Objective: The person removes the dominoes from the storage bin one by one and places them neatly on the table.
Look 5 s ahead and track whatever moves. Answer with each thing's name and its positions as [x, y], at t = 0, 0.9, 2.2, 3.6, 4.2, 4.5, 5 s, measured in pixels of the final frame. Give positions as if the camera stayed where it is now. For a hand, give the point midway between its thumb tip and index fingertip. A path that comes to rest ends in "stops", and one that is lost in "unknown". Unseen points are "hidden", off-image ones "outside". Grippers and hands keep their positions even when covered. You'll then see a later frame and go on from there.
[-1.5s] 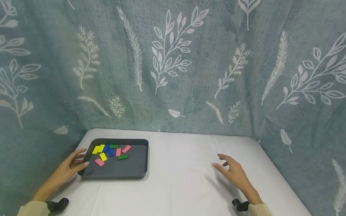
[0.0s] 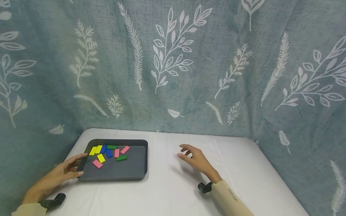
pink domino: [125, 150] [125, 150] [124, 150] [123, 150] [122, 151] [123, 148] [133, 144]
right hand: [182, 149] [150, 145] [132, 146] [129, 150] [128, 149] [129, 147] [137, 144]

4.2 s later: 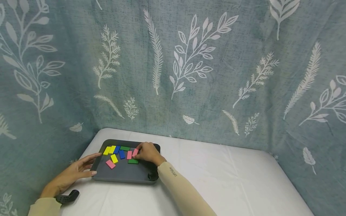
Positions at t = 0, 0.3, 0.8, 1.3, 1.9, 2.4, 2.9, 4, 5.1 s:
pink domino: [135, 153] [137, 150] [146, 147] [164, 148] [184, 149] [196, 154] stops
right hand: [141, 152] [142, 149] [151, 147] [168, 148] [187, 148] [200, 153] [202, 154] [200, 153] [173, 144]

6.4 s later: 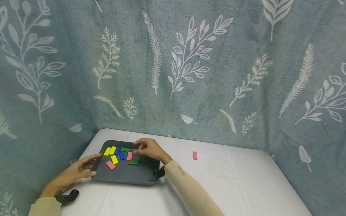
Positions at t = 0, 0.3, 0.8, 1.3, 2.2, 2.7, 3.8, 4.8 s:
pink domino: [130, 156] [130, 156] [129, 156] [128, 156] [129, 155] [131, 154] [156, 148] [188, 150]
right hand: [140, 147] [136, 150] [137, 152] [136, 154] [135, 154] [137, 152] [161, 148] [192, 149]

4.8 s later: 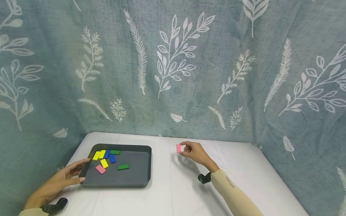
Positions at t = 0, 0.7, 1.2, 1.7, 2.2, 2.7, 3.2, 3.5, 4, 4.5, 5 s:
pink domino: [178, 148] [190, 150] [195, 153] stops
right hand: [183, 147] [195, 149] [199, 152] [198, 151] [198, 152] [196, 148] [178, 145] [166, 144] [146, 146] [134, 149] [125, 150]

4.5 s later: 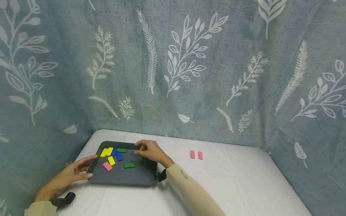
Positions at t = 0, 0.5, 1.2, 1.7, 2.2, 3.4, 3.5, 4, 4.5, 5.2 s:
blue domino: [119, 157] [119, 157] [119, 157] [119, 157] [120, 157] [129, 148] [131, 148] [144, 149] [155, 147] [171, 145]
right hand: [140, 148] [132, 149] [127, 153] [126, 154] [127, 155] [135, 147] [137, 147] [150, 148] [161, 146] [175, 144]

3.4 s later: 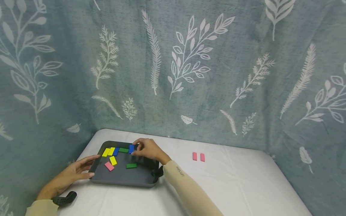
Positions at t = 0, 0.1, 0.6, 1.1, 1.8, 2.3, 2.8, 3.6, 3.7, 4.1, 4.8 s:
blue domino: [131, 149] [134, 149] [147, 150] [158, 148] [173, 146] [191, 149] [205, 155] [211, 159] stops
right hand: [138, 148] [140, 148] [152, 149] [163, 148] [178, 145] [194, 148] [208, 153] [214, 156] [215, 157] [214, 155] [198, 149]

